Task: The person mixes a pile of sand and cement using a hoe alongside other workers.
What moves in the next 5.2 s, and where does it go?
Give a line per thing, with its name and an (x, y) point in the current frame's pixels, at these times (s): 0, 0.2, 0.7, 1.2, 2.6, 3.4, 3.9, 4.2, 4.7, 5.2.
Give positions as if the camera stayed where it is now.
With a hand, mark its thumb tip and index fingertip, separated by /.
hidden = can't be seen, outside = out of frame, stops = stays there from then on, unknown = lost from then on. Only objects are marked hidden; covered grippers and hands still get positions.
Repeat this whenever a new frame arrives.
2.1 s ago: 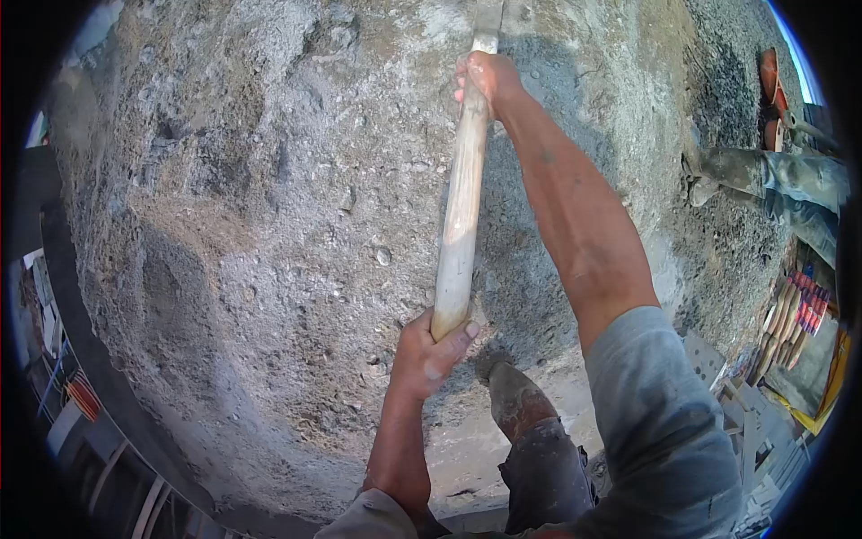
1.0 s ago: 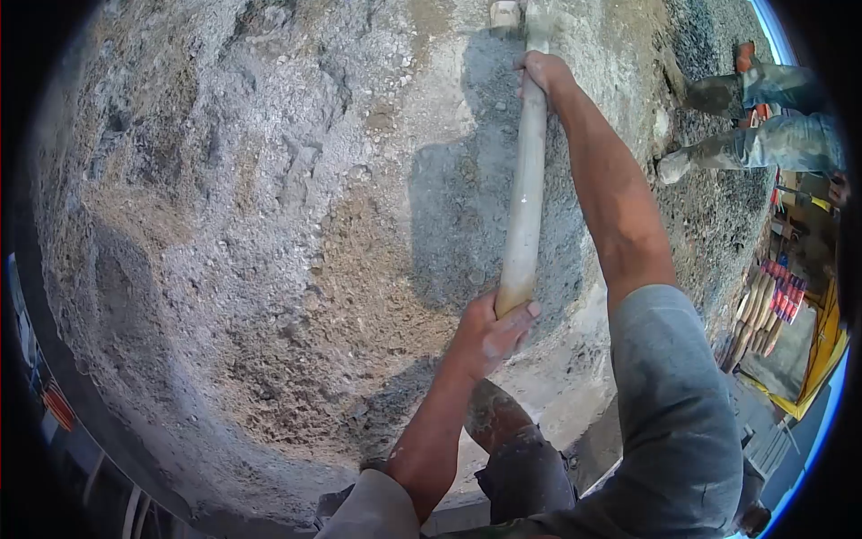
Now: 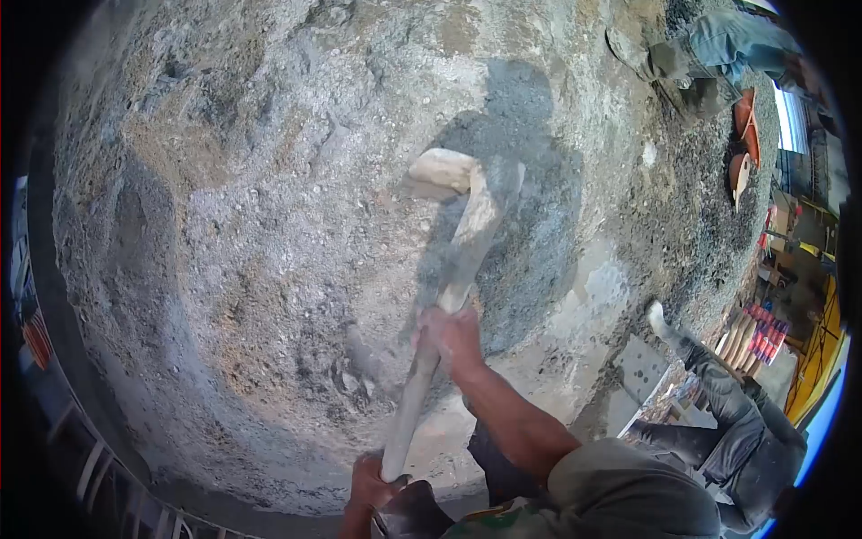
wooden-handled hoe: (451, 296) (495, 140) (396, 348) (376, 476) (409, 465) (473, 373) (400, 495) (466, 338) (419, 347) (344, 514)
left hand: (408, 481)/(397, 470) (469, 265)/(456, 253) (400, 471)/(393, 463) outside outside (455, 482)/(442, 474) outside (443, 470)/(432, 463) (432, 453)/(419, 442) outside
right hand: (423, 311)/(430, 302) (511, 57)/(508, 59) (392, 295)/(393, 295) (366, 517)/(369, 514) (391, 500)/(394, 490) (469, 336)/(467, 340) (380, 524)/(381, 525) (452, 351)/(452, 346) (412, 283)/(410, 284) (339, 496)/(341, 497)

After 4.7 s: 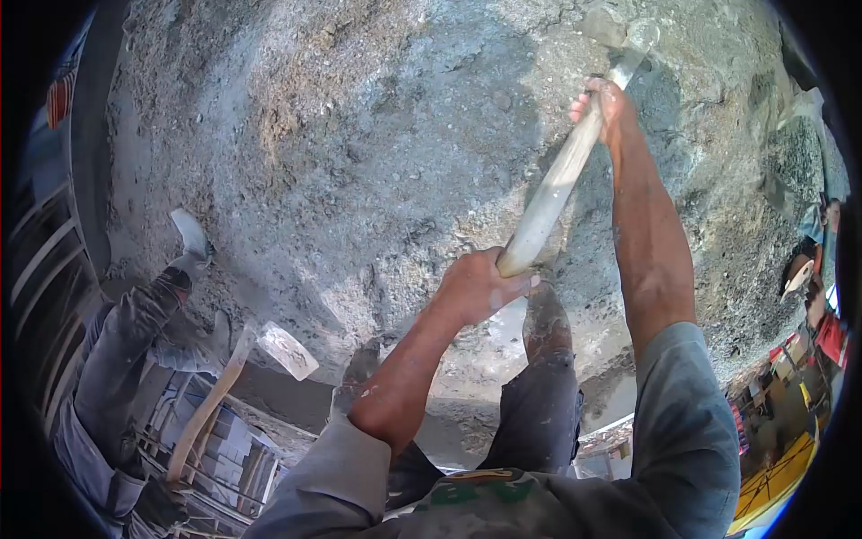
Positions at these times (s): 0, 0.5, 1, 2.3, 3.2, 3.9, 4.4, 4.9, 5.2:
wooden-handled hoe: (586, 132) (312, 357) (348, 425) (553, 397) (450, 518) (457, 523) (547, 481) (488, 522) outside
left hand: (535, 282)/(506, 270) (291, 455)/(287, 437) (285, 466)/(275, 453) (445, 453)/(432, 429) (209, 433)/(212, 429) (230, 466)/(234, 459) (233, 473)/(240, 464) (213, 436)/(221, 436) (208, 447)/(212, 451)
right hand: (590, 81)/(583, 84) (319, 330)/(320, 332) (306, 434)/(312, 429) (547, 376)/(544, 379) (426, 525)/(427, 522) (433, 527)/(430, 527) (531, 499)/(539, 495) (479, 532)/(489, 530) outside

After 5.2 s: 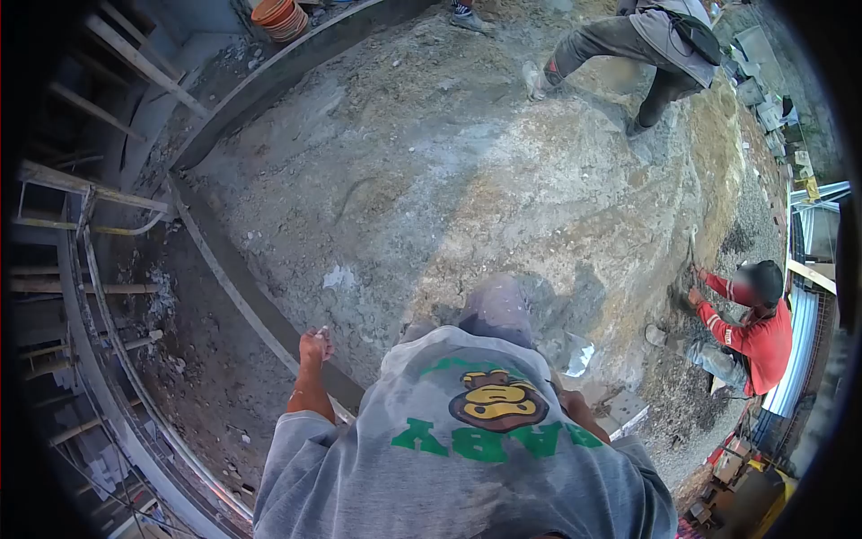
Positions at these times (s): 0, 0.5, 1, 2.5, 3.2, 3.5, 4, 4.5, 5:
wooden-handled hoe: (563, 377) (545, 402) (536, 401) (437, 400) (419, 383) (430, 361) (454, 331) (401, 332) (346, 316)
left hand: (324, 329)/(328, 335) (394, 277)/(391, 287) (384, 291)/(382, 297) (330, 205)/(325, 211) (330, 200)/(325, 206) (308, 204)/(305, 210) (342, 184)/(337, 190) (325, 123)/(320, 129) (286, 132)/(281, 137)
right hand: (553, 401)/(558, 403) (537, 422)/(545, 422) (525, 419)/(528, 421) (410, 404)/(413, 408) (397, 396)/(408, 401) (416, 373)/(424, 378) (436, 345)/(445, 353) (377, 334)/(387, 339) (324, 303)/(325, 308)

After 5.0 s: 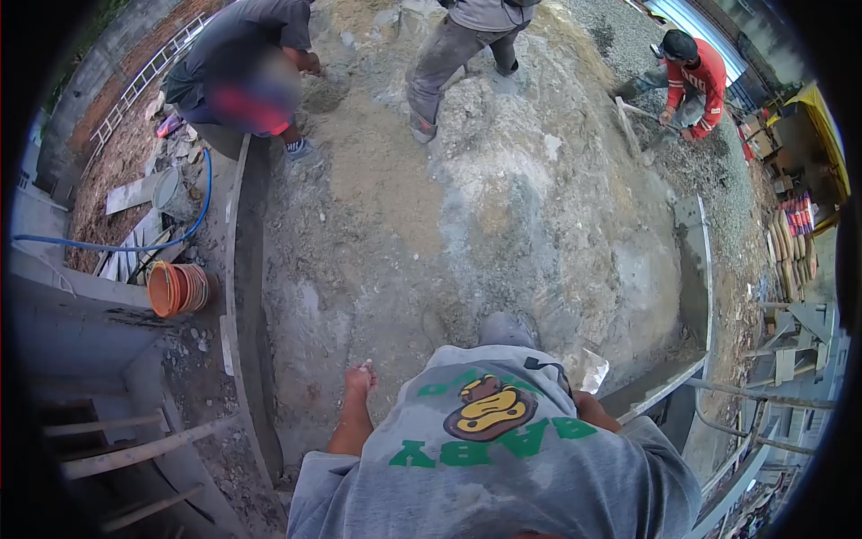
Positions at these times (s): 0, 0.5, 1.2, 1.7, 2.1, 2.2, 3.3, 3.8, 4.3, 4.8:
wooden-handled hoe: (582, 383) (578, 379) (576, 381) (574, 379) (572, 367) (570, 362) (594, 354) (586, 329) (565, 352) (566, 365)
left hand: (370, 361)/(371, 368) (378, 344)/(380, 351) (372, 354)/(374, 361) (375, 361)/(375, 366) (368, 363)/(370, 368) (369, 363)/(370, 369) (372, 393)/(377, 397) (381, 430)/(386, 433) (350, 400)/(355, 405) (358, 377)/(360, 380)
right hand: (563, 397)/(563, 398) (565, 397)/(566, 398) (568, 400)/(570, 401) (571, 400)/(570, 404) (569, 377)/(565, 383) (568, 374)/(565, 380) (590, 379)/(592, 383) (593, 348)/(595, 353) (571, 371)/(571, 372) (569, 380)/(567, 382)

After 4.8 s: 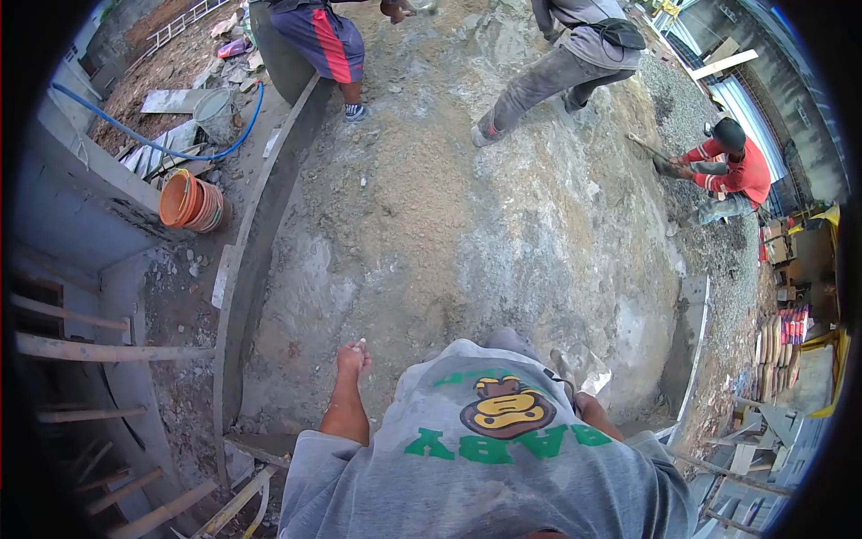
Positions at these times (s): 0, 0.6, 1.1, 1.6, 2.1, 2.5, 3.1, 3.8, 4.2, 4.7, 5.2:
wooden-handled hoe: (571, 383) (570, 386) (570, 386) (570, 384) (571, 387) (566, 384) (568, 391) (541, 320) (474, 167) (408, 210) (361, 289)
left hand: (364, 342)/(364, 346) (357, 355)/(358, 362) (359, 349)/(360, 355) (363, 350)/(362, 357) (362, 352)/(364, 358) (360, 354)/(362, 359) (365, 347)/(366, 353) (358, 343)/(361, 350) (448, 228)/(447, 236) (411, 243)/(412, 255) (343, 370)/(340, 369)
right hand: (570, 397)/(566, 400) (567, 393)/(561, 395) (573, 403)/(564, 402) (575, 402)/(567, 400) (571, 402)/(568, 405) (565, 397)/(564, 402) (564, 410)/(564, 411) (543, 339)/(540, 344) (470, 175)/(472, 180) (407, 211)/(410, 215) (360, 285)/(362, 285)

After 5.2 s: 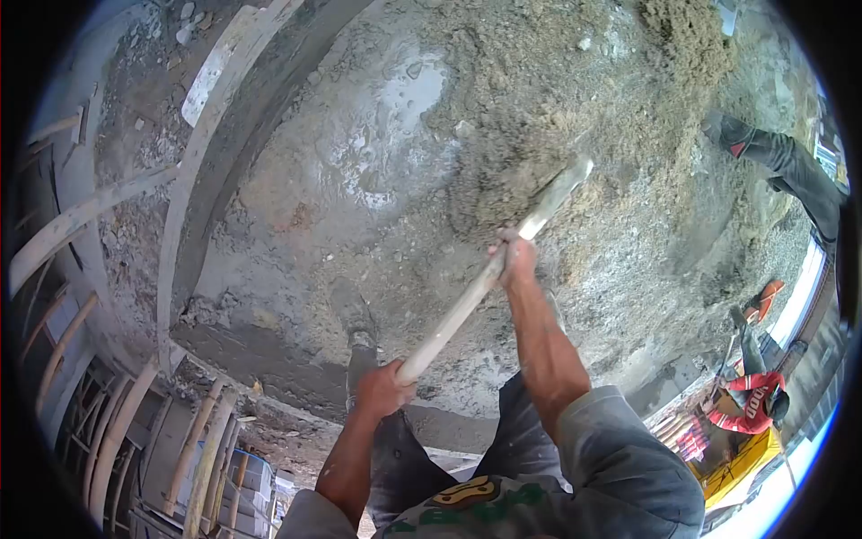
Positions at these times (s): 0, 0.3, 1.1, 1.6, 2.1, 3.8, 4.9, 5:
wooden-handled hoe: (506, 252) (451, 338) (516, 205) (682, 169) (647, 146) (519, 313) (606, 388) (635, 375)
left hand: (417, 389)/(405, 370) (324, 460)/(316, 454) (446, 357)/(427, 342) (581, 298)/(555, 285) (623, 246)/(605, 248) (434, 460)/(414, 450) (546, 390)/(534, 371) (577, 377)/(566, 359)
right hand: (502, 234)/(504, 233) (429, 350)/(430, 344) (513, 184)/(509, 184) (701, 160)/(698, 158) (641, 117)/(639, 120) (535, 331)/(529, 330) (612, 379)/(610, 379) (644, 370)/(642, 369)

